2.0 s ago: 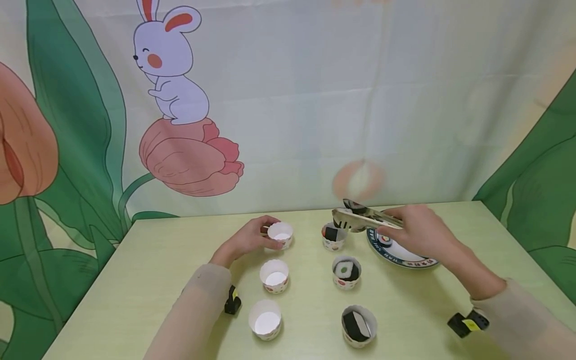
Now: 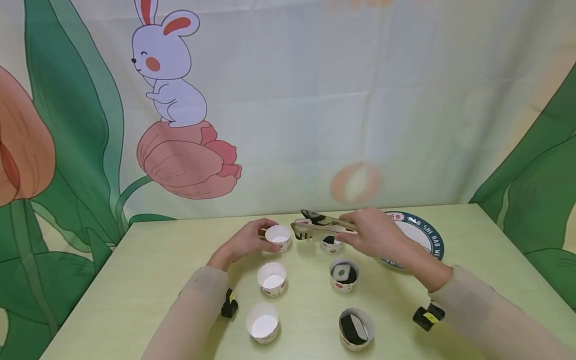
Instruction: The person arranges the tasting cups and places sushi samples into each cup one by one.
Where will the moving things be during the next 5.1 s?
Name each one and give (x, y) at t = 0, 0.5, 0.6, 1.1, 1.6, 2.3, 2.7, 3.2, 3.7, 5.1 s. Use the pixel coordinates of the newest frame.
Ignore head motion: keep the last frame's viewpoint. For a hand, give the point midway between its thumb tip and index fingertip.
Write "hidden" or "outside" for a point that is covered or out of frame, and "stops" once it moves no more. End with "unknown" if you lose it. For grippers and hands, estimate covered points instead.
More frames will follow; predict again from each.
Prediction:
metal serving tongs: (326, 227) (318, 228) (316, 228) (310, 229) (305, 229) (301, 228) (300, 228) (300, 228) (300, 227) (307, 225)
black seaweed-wrapped sushi piece: (306, 226) (298, 227) (297, 228) (291, 229) (285, 230) (281, 230) (281, 231) (280, 231) (280, 231) (278, 236)
right hand: (326, 223) (319, 226) (318, 226) (311, 225) (305, 228) (301, 226) (300, 226) (300, 224) (300, 226) (309, 228)

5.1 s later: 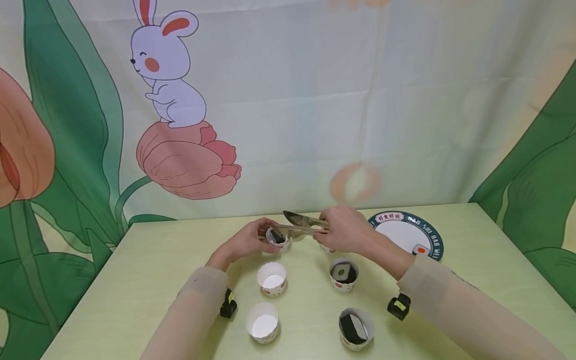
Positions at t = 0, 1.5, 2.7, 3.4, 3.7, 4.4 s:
metal serving tongs: (307, 225) (332, 222) (360, 219) (380, 220) (389, 221) (404, 229)
left hand: (274, 231) (261, 237) (260, 261) (268, 264) (271, 266) (272, 268)
right hand: (308, 227) (332, 225) (357, 222) (375, 222) (381, 224) (394, 235)

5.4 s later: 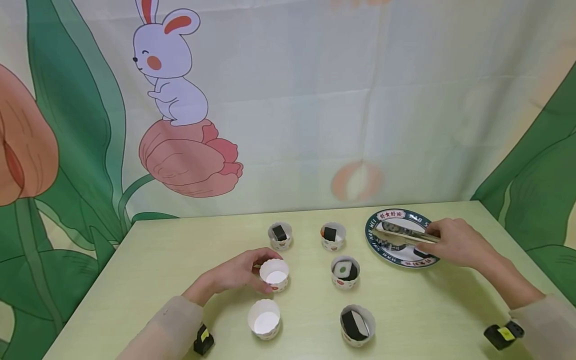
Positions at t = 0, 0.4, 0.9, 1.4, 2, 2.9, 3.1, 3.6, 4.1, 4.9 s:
metal serving tongs: (408, 235) (407, 236) (408, 232) (404, 228) (384, 234) (349, 243) (341, 247) (326, 252) (316, 255) (306, 260)
small round sushi roll with colorful filling: (383, 240) (384, 239) (385, 235) (379, 231) (360, 236) (325, 246) (318, 250) (304, 254) (294, 256) (286, 261)
right hand: (400, 239) (399, 240) (401, 236) (396, 234) (380, 237) (351, 246) (344, 247) (331, 251) (323, 254) (313, 255)

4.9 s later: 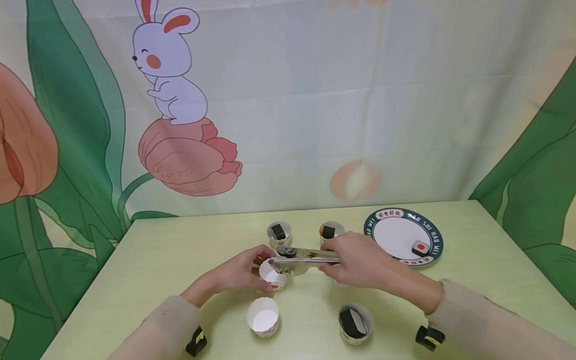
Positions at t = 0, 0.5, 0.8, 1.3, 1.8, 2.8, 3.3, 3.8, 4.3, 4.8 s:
metal serving tongs: (305, 259) (301, 261) (301, 260) (304, 259) (311, 258) (339, 246) (353, 242) (362, 239) (371, 237) (387, 234)
small round sushi roll with colorful filling: (284, 260) (281, 264) (274, 277) stops
left hand: (270, 263) (270, 264) (270, 263) (270, 263) (270, 264) (265, 263) (255, 269) (251, 282) (253, 294) (258, 296)
right hand: (312, 254) (309, 256) (309, 256) (311, 256) (319, 255) (341, 247) (352, 244) (359, 242) (367, 239) (379, 236)

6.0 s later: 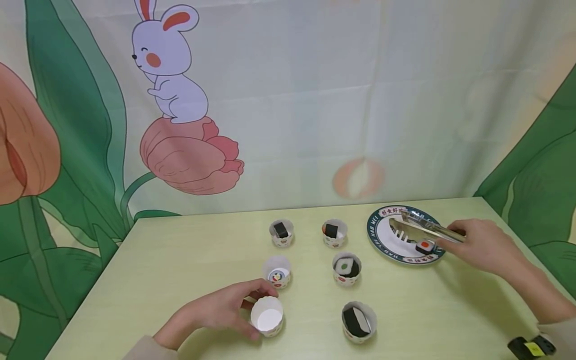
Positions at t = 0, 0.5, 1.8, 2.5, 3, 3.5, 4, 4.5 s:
metal serving tongs: (428, 229) (439, 233) (447, 239) (443, 235) (431, 232) (420, 235) (415, 235) (403, 237)
square sushi roll with orange center: (425, 247) (425, 247) (425, 244) (421, 238) (407, 235) (396, 236) (390, 236) (378, 237)
right hand: (417, 232) (425, 238) (435, 242) (430, 238) (418, 235) (409, 236) (403, 236) (394, 238)

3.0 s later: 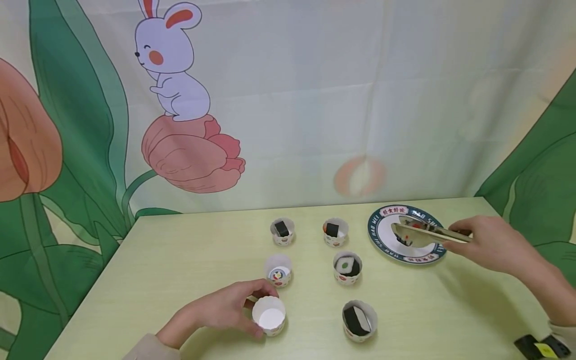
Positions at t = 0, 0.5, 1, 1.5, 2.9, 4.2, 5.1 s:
metal serving tongs: (432, 232) (421, 234) (416, 234) (404, 237) (371, 259) (338, 288) (312, 296)
square sushi roll with orange center: (408, 234) (397, 235) (391, 235) (379, 236) (346, 257) (313, 287) (289, 295)
right hand: (419, 234) (410, 236) (404, 235) (395, 237) (367, 258) (337, 279) (318, 287)

